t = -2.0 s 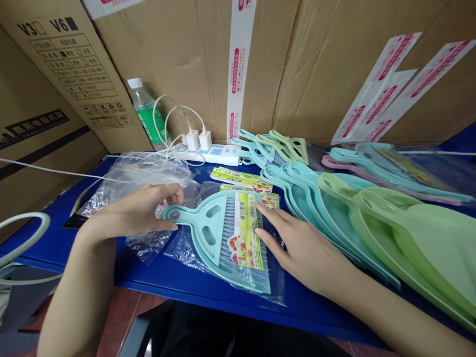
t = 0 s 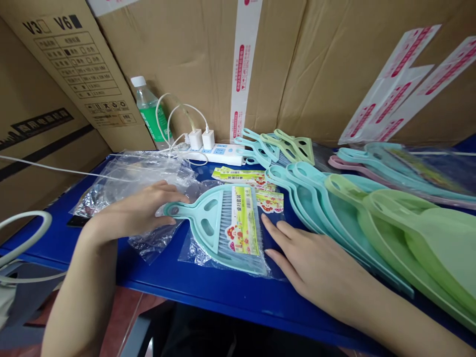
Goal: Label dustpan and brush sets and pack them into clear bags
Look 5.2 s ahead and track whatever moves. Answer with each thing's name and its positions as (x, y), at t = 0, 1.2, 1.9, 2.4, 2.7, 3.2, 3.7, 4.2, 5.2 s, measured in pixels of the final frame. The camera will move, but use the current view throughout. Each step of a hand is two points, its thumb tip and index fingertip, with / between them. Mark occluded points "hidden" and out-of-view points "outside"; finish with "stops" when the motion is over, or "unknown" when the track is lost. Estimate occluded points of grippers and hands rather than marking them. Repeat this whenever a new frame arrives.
blue dustpan and brush set in clear bag: (223, 226) (227, 230) (230, 221) (233, 210) stops
left hand: (176, 218)/(188, 205) (219, 275)/(240, 282) (196, 224)/(198, 258) (197, 210)/(201, 229) (212, 238)/(220, 243) (198, 238)/(215, 248) (203, 236)/(208, 245) (191, 240)/(205, 254) (182, 245)/(212, 252)
right hand: (269, 243)/(257, 220) (262, 233)/(257, 243) (275, 236)/(265, 246) (279, 243)/(264, 246) (277, 241)/(265, 247) (278, 238)/(263, 244) (280, 236)/(269, 253) (280, 242)/(269, 256) (307, 248)/(262, 248)

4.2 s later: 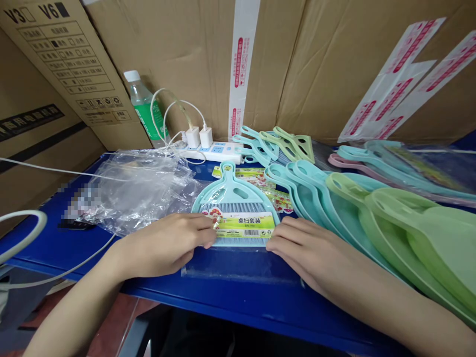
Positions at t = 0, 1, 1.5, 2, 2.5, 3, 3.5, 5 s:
left hand: (189, 243)/(203, 256) (179, 248)/(210, 255) (180, 247)/(213, 239) (195, 247)/(202, 244) (198, 242)/(196, 254) (191, 240)/(202, 248) (185, 246)/(201, 252) (202, 223)/(203, 231)
right hand: (281, 243)/(269, 258) (308, 250)/(262, 250) (277, 253)/(270, 261) (274, 250)/(264, 256) (275, 251)/(264, 254) (274, 249)/(264, 254) (274, 249)/(265, 256) (275, 232)/(272, 245)

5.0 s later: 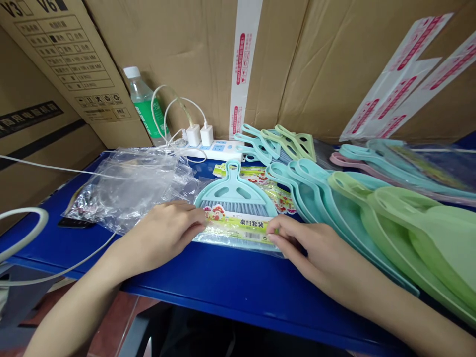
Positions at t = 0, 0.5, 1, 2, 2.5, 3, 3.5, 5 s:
left hand: (203, 222)/(204, 230) (198, 218)/(197, 225) (197, 217)/(196, 225) (192, 219)/(200, 220) (190, 217)/(202, 221) (234, 246)/(246, 234) (222, 242)/(232, 236) (197, 229)/(220, 225)
right hand: (277, 230)/(274, 244) (270, 225)/(272, 235) (262, 227)/(259, 231) (274, 230)/(252, 231) (267, 239)/(246, 232) (266, 233)/(247, 235) (274, 232)/(251, 234) (258, 234)/(246, 229)

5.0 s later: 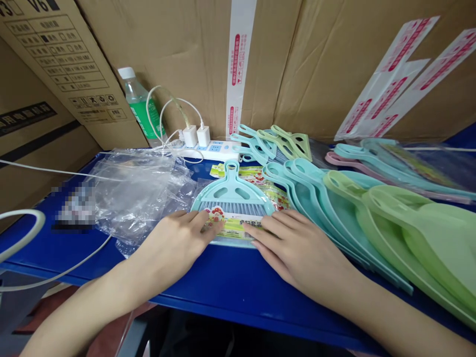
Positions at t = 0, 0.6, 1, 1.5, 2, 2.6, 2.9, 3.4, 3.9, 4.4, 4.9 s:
blue dustpan and brush set in clear bag: (232, 207) (233, 207) (233, 207) (232, 207) (233, 207) (232, 208) (234, 207) (235, 207) (235, 200) (241, 197) (244, 205)
left hand: (194, 230)/(217, 225) (191, 228)/(204, 230) (186, 230)/(204, 230) (185, 230)/(200, 234) (200, 221)/(204, 221) (199, 216)/(202, 187) (202, 210)/(201, 182) (210, 221)/(200, 179) (210, 209)/(216, 180) (215, 205)/(218, 177) (204, 199)/(201, 190)
right hand: (255, 235)/(243, 229) (263, 231)/(256, 238) (265, 229)/(257, 240) (259, 238)/(253, 236) (266, 234)/(252, 234) (275, 221)/(261, 203) (276, 220)/(261, 204) (271, 231)/(261, 195) (273, 224)/(266, 180) (288, 212)/(269, 173) (295, 195)/(267, 174)

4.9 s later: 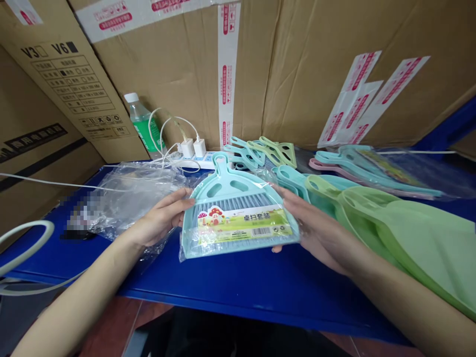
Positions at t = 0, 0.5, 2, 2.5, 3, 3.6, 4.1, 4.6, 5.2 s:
blue dustpan and brush set in clear bag: (235, 208) (240, 193) hidden hidden (388, 161) stops
green dustpan: (420, 241) (420, 241) (420, 241) (420, 241) (420, 241) (420, 241) (454, 272) (385, 233) (283, 222)
left hand: (200, 204)/(198, 197) (206, 208)/(206, 198) (215, 237)/(221, 243) (216, 243)/(218, 247) (215, 246)/(219, 250) (216, 244)/(219, 247) (217, 246)/(220, 248) (218, 250)/(220, 252) (223, 226)/(226, 212)
right hand: (273, 197)/(255, 180) (274, 205)/(257, 202) unknown

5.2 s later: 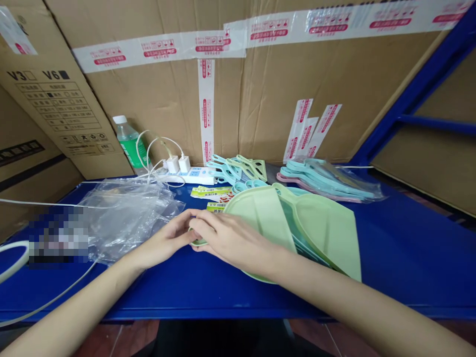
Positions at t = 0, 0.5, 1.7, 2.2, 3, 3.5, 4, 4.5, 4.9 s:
green dustpan: (257, 228) (226, 247) (237, 259) (236, 258) (238, 258) (237, 257) (241, 252) (218, 255) (216, 257)
green brush with gray bristles: (259, 169) (259, 169) (259, 169) (263, 170) (250, 158) (221, 201) (219, 235) (213, 249) (213, 251)
left hand: (206, 234)/(209, 222) (190, 228)/(196, 227) (241, 180)/(245, 181) (264, 177)/(265, 168) (239, 163)/(236, 172) (200, 214)/(204, 223) (203, 245)/(204, 253) (198, 255)/(200, 261) (199, 261)/(206, 259)
right hand: (198, 244)/(191, 233) (218, 233)/(207, 214) (211, 242)/(205, 212) (212, 248)/(203, 217) (210, 251)/(203, 219) (203, 273)/(188, 248) (231, 208)/(218, 206) (220, 227)/(212, 220) (221, 230)/(214, 224)

